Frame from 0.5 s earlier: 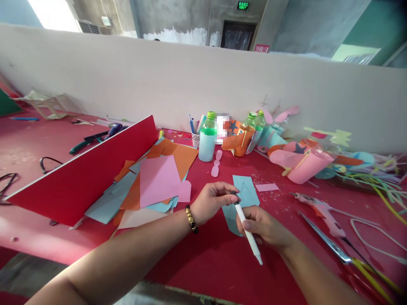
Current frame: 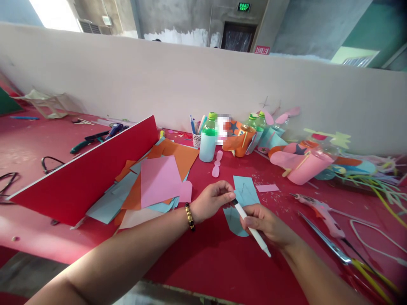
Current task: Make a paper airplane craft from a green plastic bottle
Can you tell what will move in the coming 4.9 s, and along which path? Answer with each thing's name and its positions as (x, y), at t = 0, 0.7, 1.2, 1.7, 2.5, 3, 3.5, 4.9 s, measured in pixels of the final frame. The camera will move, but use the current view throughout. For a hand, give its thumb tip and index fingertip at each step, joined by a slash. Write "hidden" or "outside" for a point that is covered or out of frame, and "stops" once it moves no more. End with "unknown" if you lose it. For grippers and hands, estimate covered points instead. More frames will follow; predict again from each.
white marker with black cap: (252, 228) (268, 200) (262, 200) (258, 201) (244, 195) (254, 201) (254, 203) (249, 208)
left hand: (240, 196)/(235, 198) (232, 184)/(229, 189) (235, 189)/(231, 192) (239, 196)/(233, 197) (222, 182)/(218, 182) (230, 190)/(225, 195) (234, 198)/(229, 199) (236, 213)/(236, 217)
right hand: (243, 219)/(247, 229) (267, 200)/(265, 196) (262, 201)/(261, 197) (256, 200)/(254, 197) (252, 192)/(245, 191) (256, 201)/(248, 195) (270, 203)/(247, 197) (272, 197)/(246, 199)

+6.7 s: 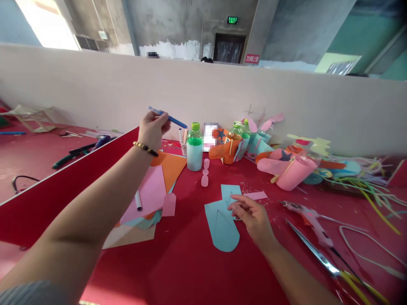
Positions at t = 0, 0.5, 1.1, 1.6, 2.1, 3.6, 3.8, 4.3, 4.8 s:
blue marker: (169, 119) (237, 222) (268, 208) (261, 220) (243, 200) (235, 216) (235, 217) (235, 224) (234, 232)
left hand: (169, 118)/(168, 120) (222, 211)/(223, 210) (214, 208)/(216, 201) (236, 223)/(237, 218) (228, 206)/(229, 206) (208, 251)/(214, 227) stops
right hand: (233, 206)/(230, 197) (236, 216)/(232, 222) (261, 204)/(256, 202) (250, 214)/(248, 210) (246, 211)/(247, 203) (225, 212)/(226, 215) (225, 214)/(226, 217) (225, 223)/(225, 227) (223, 233)/(225, 239)

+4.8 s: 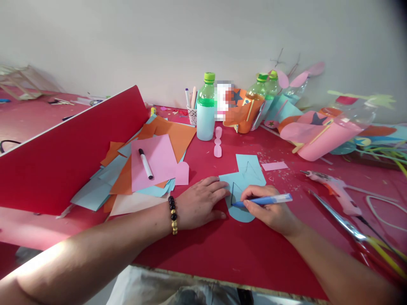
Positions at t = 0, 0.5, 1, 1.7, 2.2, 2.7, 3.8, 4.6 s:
blue marker: (262, 201) (266, 190) (255, 195) (259, 192) (273, 185) (276, 190) (275, 193) (276, 193)
left hand: (226, 217)/(232, 195) (226, 217)/(232, 195) (227, 203)/(227, 187) (228, 204)/(229, 187) (228, 205)/(229, 188) (228, 205)/(229, 187) (228, 205)/(228, 187) (233, 209)/(232, 186)
right hand: (245, 201)/(246, 207) (247, 186)/(250, 190) (238, 193)/(241, 196) (243, 190)/(247, 195) (258, 183)/(262, 190) (255, 186)/(258, 192) (259, 194)/(264, 201) (257, 190)/(260, 195)

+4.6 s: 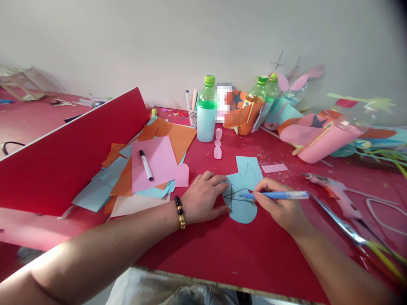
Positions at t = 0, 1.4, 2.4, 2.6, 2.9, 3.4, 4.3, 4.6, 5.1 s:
blue marker: (275, 196) (269, 194) (276, 183) (279, 184) (270, 197) (267, 203) (260, 187) (259, 188) (271, 192)
right hand: (256, 192)/(259, 198) (252, 194)/(256, 200) (260, 181)/(263, 187) (261, 181)/(264, 188) (251, 196)/(255, 202) (248, 203)/(253, 209) (245, 185)/(246, 187) (245, 186)/(247, 188) (256, 191)/(259, 197)

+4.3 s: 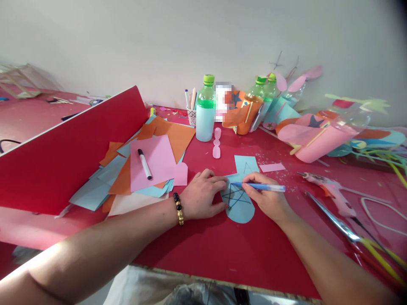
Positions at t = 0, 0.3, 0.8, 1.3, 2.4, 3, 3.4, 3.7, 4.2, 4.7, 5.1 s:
blue marker: (258, 186) (257, 187) (269, 190) (274, 192) (272, 181) (279, 191) (276, 177) (268, 178) (268, 179) (271, 186) (271, 192)
light blue paper wing: (237, 199) (237, 199) (237, 199) (237, 199) (233, 208) (209, 172) stops
light blue paper wing: (246, 166) (246, 166) (246, 166) (246, 166) (253, 173) (253, 189) (248, 187) stops
left hand: (227, 207)/(226, 193) (227, 207)/(226, 193) (227, 206)/(226, 194) (227, 206)/(226, 194) (219, 186)/(218, 182) (236, 193)/(243, 185) (240, 219)/(251, 206) stops
right hand: (244, 184)/(245, 186) (243, 185)/(245, 187) (254, 190)/(257, 195) (259, 194)/(263, 201) (261, 175)/(256, 173) (263, 186)/(255, 181) (263, 171)/(258, 172) (256, 175)/(255, 177) (254, 177)/(255, 181) (255, 185)/(256, 190) (255, 192)/(258, 198)

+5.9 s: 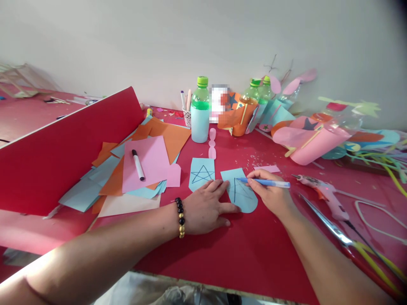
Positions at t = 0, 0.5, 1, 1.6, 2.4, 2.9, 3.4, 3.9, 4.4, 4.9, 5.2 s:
blue marker: (263, 182) (261, 182) (270, 186) (276, 189) (254, 189) (267, 183) (272, 183) (253, 189) (270, 188) (266, 192) (263, 193)
right hand: (249, 179)/(248, 180) (247, 179)/(247, 181) (255, 185)/(257, 190) (260, 189)/(265, 196) (241, 188)/(242, 191) (253, 181)/(253, 185) (255, 180)/(255, 185) (240, 188)/(241, 191) (256, 189)/(258, 194) (251, 192)/(254, 198) (247, 195)/(249, 200)

